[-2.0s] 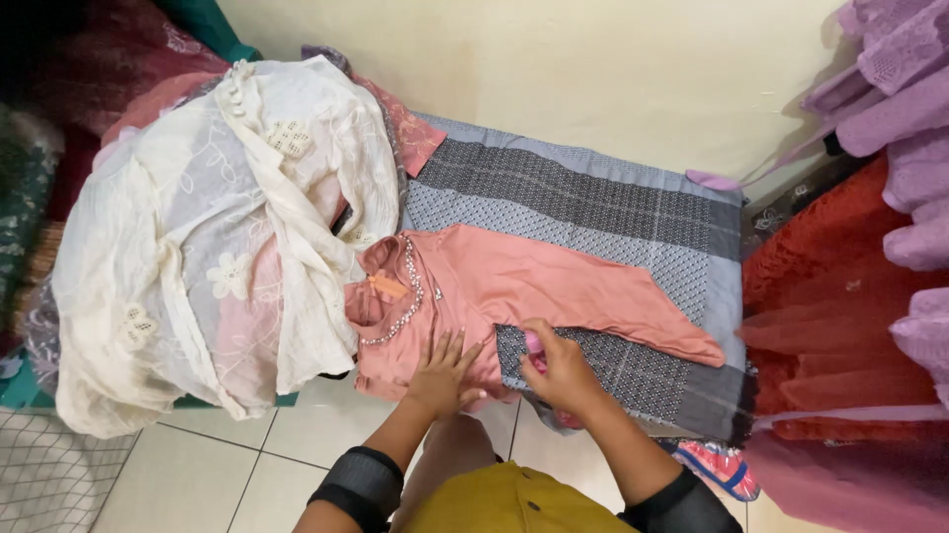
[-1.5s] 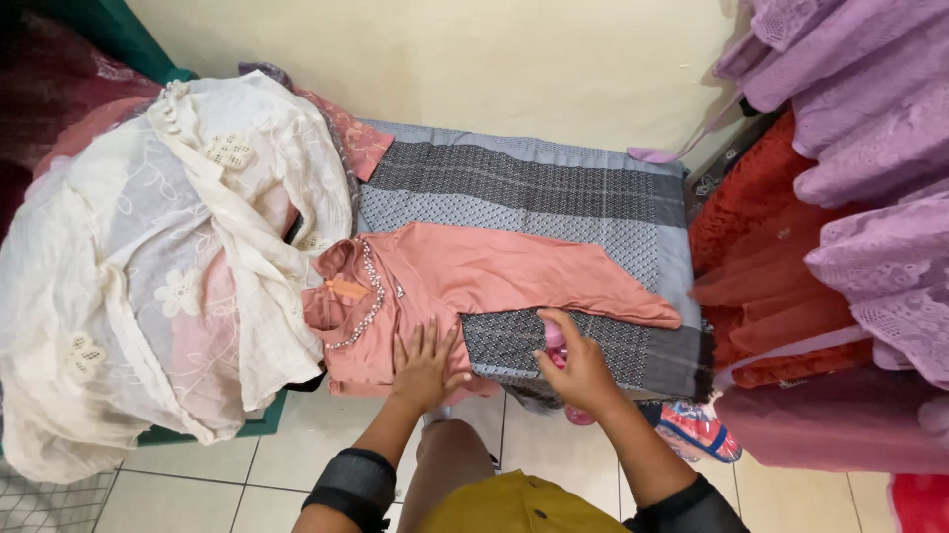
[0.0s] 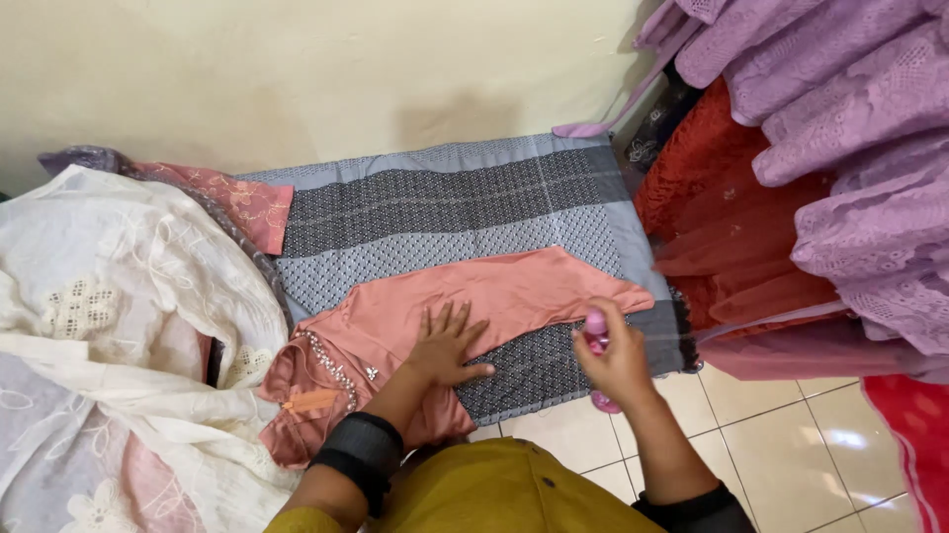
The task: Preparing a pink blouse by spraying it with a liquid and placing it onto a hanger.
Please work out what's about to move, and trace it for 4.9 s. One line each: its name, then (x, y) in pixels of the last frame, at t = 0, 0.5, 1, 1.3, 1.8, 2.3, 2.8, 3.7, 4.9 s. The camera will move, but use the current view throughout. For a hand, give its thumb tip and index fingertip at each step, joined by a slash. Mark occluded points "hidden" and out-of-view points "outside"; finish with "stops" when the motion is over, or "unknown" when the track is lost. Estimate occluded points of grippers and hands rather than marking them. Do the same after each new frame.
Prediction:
pink satin blouse: (415, 333) (415, 333) (415, 333) (415, 333) (412, 342) (409, 369) (421, 388) (300, 271) (374, 290)
pink spray bottle: (598, 343) (674, 356) (546, 340) (578, 308) (549, 266) (537, 262) (619, 334) (730, 118) (583, 314)
left hand: (492, 374)/(484, 319) (496, 372)/(491, 318) (453, 366)/(446, 321) (425, 347)/(415, 315) (364, 316)/(334, 290) (361, 352)/(344, 329) (380, 412)/(383, 388) (199, 141)/(176, 102) (426, 401)/(427, 357)
right hand: (585, 325)/(602, 297) (649, 334)/(673, 307) (526, 339)/(530, 299) (553, 300)/(563, 267) (534, 266)/(536, 223) (533, 274)/(531, 242) (594, 335)/(618, 306) (689, 127)/(747, 68) (565, 310)/(577, 273)

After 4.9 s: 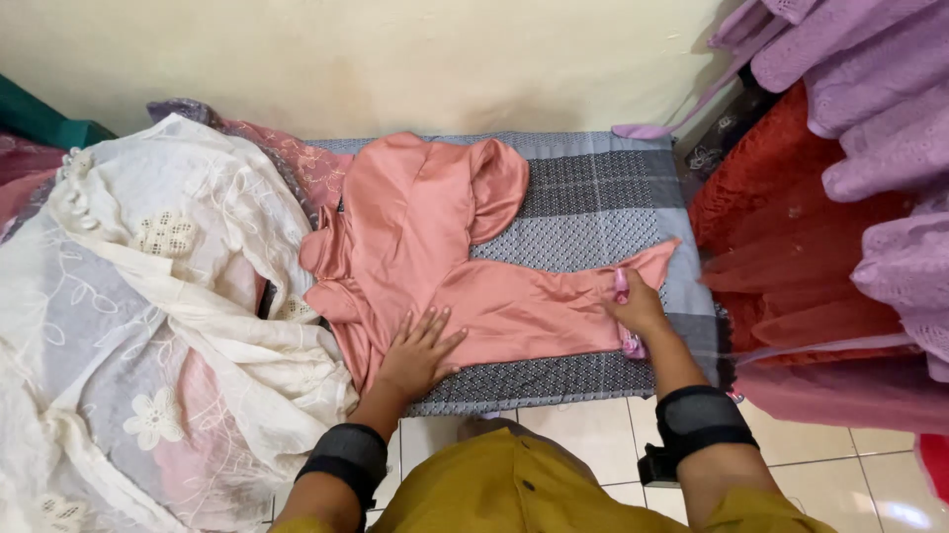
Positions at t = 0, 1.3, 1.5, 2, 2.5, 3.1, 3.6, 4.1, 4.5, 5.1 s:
pink satin blouse: (423, 259) (422, 264) (422, 264) (422, 264) (422, 264) (422, 264) (422, 264) (439, 280) (472, 293) (467, 273)
pink spray bottle: (624, 308) (595, 329) (597, 355) (646, 342) (695, 345) (699, 344) (517, 376) (578, 359) (591, 384) (608, 343)
left hand: (460, 367)/(466, 326) (456, 374)/(460, 331) (457, 372)/(460, 330) (495, 369)/(496, 329) (539, 369)/(547, 327) (501, 379)/(517, 343) (404, 380)/(417, 349) (428, 390)/(430, 369) (401, 352)/(407, 323) (410, 334)/(414, 316)
right hand: (607, 302)/(623, 267) (574, 347)/(561, 315) (596, 346)/(593, 318) (630, 338)/(638, 305) (668, 341)/(677, 311) (681, 329)/(706, 304) (497, 364)/(498, 314) (559, 371)/(551, 351) (583, 391)/(580, 368) (584, 342)/(584, 334)

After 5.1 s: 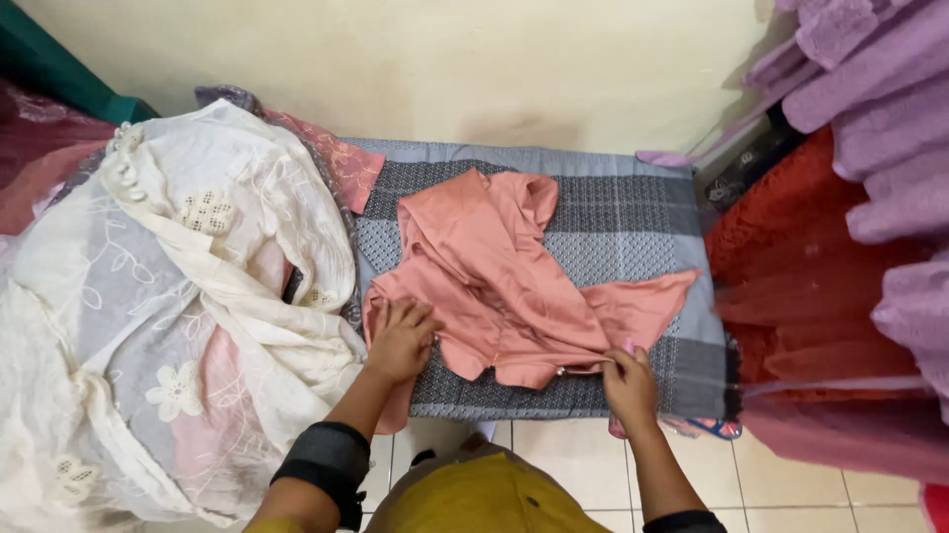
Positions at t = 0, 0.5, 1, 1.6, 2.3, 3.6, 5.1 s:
pink satin blouse: (492, 284) (491, 272) (502, 342) outside outside (497, 297) (484, 297)
pink spray bottle: (624, 370) (626, 333) (660, 467) outside outside hidden (556, 164)
left hand: (432, 337)/(438, 319) (434, 314)/(430, 306) (432, 457)/(439, 441) outside outside (415, 204)/(408, 203) (420, 399)/(421, 366)
right hand: (600, 366)/(600, 359) (598, 345)/(606, 335) (647, 447)/(646, 430) outside outside/(751, 518) (595, 194)/(602, 183) (508, 370)/(509, 349)

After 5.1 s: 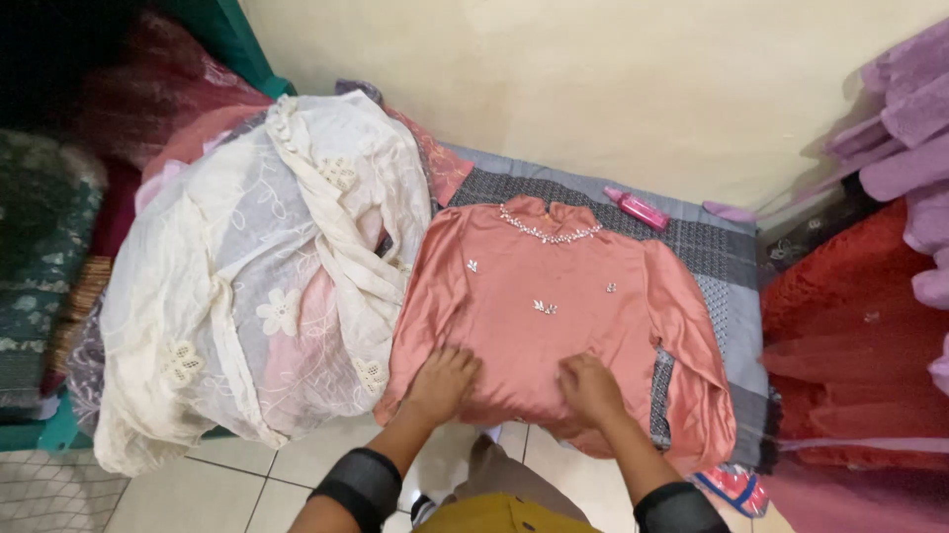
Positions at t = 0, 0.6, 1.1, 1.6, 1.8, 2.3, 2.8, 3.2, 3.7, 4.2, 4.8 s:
pink satin blouse: (546, 314) (546, 329) (547, 314) (563, 273) (560, 273) (549, 306) stops
pink spray bottle: (638, 209) (638, 209) (637, 233) (665, 191) (655, 186) (597, 353) (587, 436) (452, 476) (490, 344) (557, 217) (576, 225)
left hand: (471, 393)/(477, 363) (466, 238)/(461, 216) (475, 225)/(467, 220) (483, 163)/(486, 160) (493, 181)/(491, 155) (477, 367)/(480, 324) (445, 433)/(452, 386) (420, 443)/(433, 405) (433, 375)/(439, 335) (464, 322)/(457, 281) (463, 335)/(452, 298)
right hand: (557, 384)/(560, 366) (634, 242)/(650, 207) (633, 256)/(639, 249) (659, 205)/(667, 201) (653, 206)/(663, 194) (582, 376)/(599, 340) (573, 426)/(598, 377) (450, 479)/(431, 433) (482, 345)/(474, 307) (541, 232)/(540, 197) (567, 232)/(576, 202)

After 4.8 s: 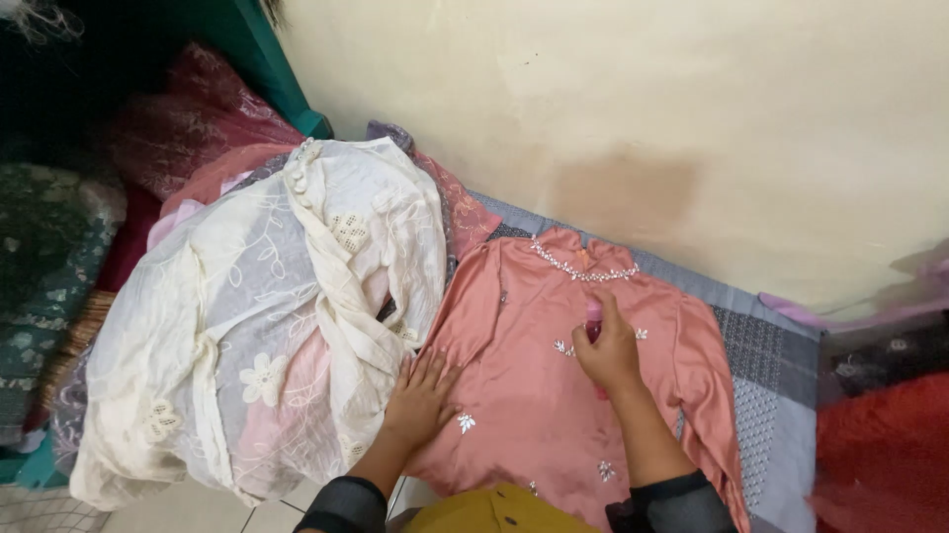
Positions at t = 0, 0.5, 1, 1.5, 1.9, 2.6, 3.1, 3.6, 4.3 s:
pink spray bottle: (595, 327) (527, 475) outside outside (610, 477) (681, 375) (677, 442) outside outside
left hand: (458, 409)/(454, 365) (413, 500)/(430, 452) outside/(426, 488) (448, 519)/(465, 470) (502, 456)/(513, 412) (543, 420)/(548, 377) (519, 466)/(538, 417) outside/(478, 490) outside/(508, 495)
right hand: (586, 322)/(600, 289) (516, 474)/(526, 430) outside outside (597, 473)/(615, 434) (661, 372)/(685, 338) (669, 431)/(699, 404) outside/(566, 525) outside

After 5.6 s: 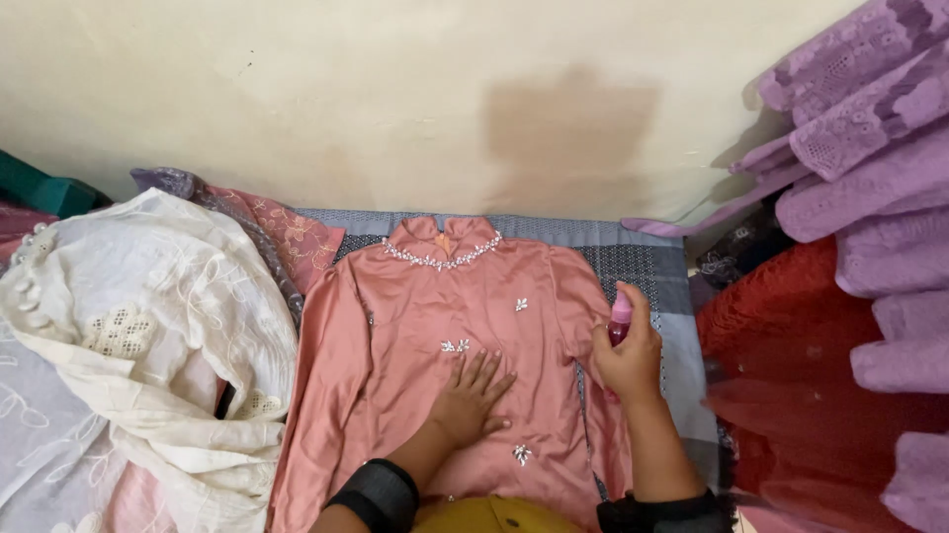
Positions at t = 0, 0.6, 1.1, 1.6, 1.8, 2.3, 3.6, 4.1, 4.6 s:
pink spray bottle: (618, 324) (608, 484) outside outside outside (569, 400) (504, 464) outside outside
left hand: (510, 424)/(511, 370) (450, 495)/(457, 447) outside outside/(425, 529) outside/(427, 504) (436, 450)/(433, 405) (421, 527)/(429, 474) outside outside/(430, 514)
right hand: (600, 322)/(620, 286) (589, 475)/(611, 440) outside outside outside/(551, 528) (552, 401)/(563, 361) (502, 458)/(512, 421) outside outside

